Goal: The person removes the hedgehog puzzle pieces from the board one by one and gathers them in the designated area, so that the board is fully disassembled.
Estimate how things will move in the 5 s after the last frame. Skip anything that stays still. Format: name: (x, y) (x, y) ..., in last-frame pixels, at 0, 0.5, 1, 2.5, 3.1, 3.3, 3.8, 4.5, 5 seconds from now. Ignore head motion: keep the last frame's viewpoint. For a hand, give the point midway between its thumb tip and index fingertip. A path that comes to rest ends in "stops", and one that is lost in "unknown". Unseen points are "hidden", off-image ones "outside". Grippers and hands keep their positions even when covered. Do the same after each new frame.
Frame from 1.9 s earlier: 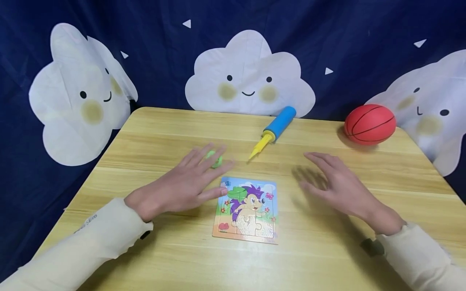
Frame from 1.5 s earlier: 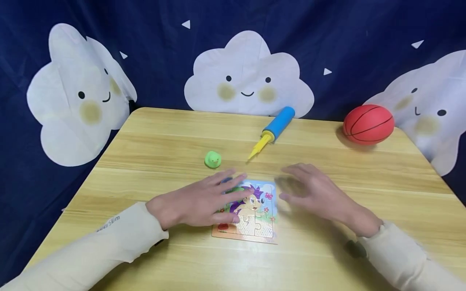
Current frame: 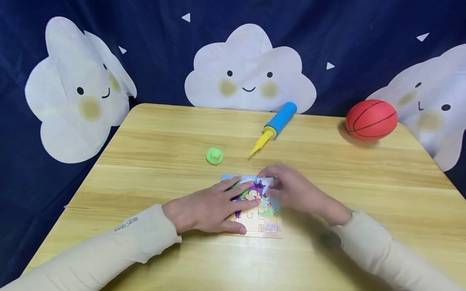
puzzle piece with pink butterfly: (267, 188) (320, 166) (352, 167) stops
puzzle piece with purple spikes and leaf edge: (251, 188) (251, 188) (251, 188) (251, 188) (251, 188) (251, 187) (268, 177) (329, 163) (330, 166)
right hand: (262, 185) (320, 164) (352, 164) (304, 166) (258, 190) (258, 189) (276, 179) (341, 166) (341, 169)

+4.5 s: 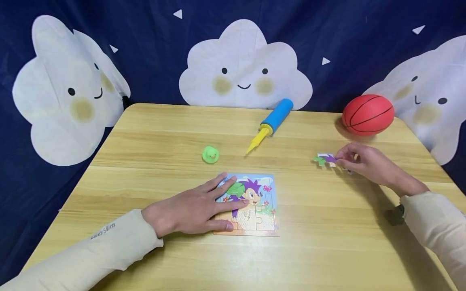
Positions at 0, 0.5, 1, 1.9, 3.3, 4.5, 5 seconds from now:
puzzle piece with green leaf and sky: (234, 188) (234, 188) (234, 188) (234, 188) (276, 165) (303, 162) (304, 162)
right hand: (338, 162) (338, 166) (338, 165) (246, 185) (283, 170) (311, 166) (312, 166)

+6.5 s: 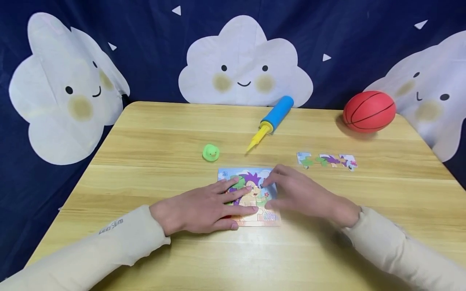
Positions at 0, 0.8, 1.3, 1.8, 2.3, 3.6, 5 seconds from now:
puzzle piece with snout and flower: (263, 196) (263, 196) (263, 194) (264, 190) (329, 170) (355, 178) (353, 179)
right hand: (263, 197) (263, 196) (265, 194) (271, 187) (335, 166) (359, 176) (251, 193)

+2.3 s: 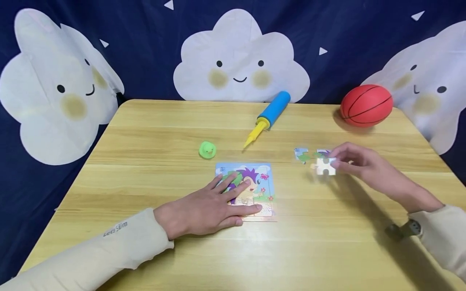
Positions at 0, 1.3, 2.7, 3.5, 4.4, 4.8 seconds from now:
puzzle piece with snout and flower: (325, 166) (352, 174) stops
puzzle piece with beige hedgehog body: (245, 193) (245, 193) (245, 193) (243, 189) (317, 174) (331, 175)
right hand: (331, 162) (356, 171) (248, 190) (248, 188) (324, 169) (337, 171)

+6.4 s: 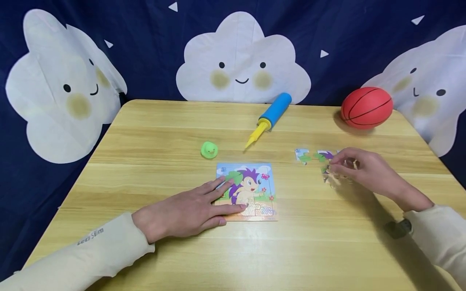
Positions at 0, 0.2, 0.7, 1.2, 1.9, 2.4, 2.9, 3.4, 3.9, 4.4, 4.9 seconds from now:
puzzle piece with purple spikes and flowers: (232, 192) (232, 192) (232, 192) (232, 192) (231, 189) (288, 167) (308, 173) stops
right hand: (331, 169) (311, 173) (255, 184) (238, 190) (242, 187) (298, 171) (319, 178) (318, 180) (313, 180) (272, 200) (266, 207)

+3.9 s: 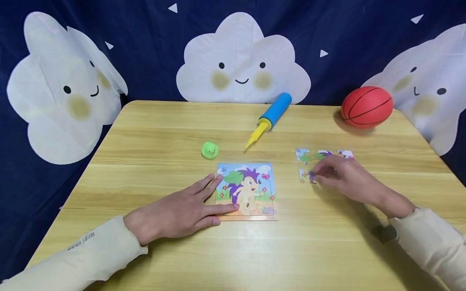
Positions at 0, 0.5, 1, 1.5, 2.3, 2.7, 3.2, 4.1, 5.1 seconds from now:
puzzle piece with grass and stone: (264, 206) (264, 206) (264, 206) (264, 205) (351, 196) (367, 202) (365, 202) stops
left hand: (225, 215) (236, 215) (243, 219) unknown
right hand: (313, 179) (273, 200) (267, 207) (269, 205) (359, 196) (375, 199) (368, 198) (369, 196) (278, 201)

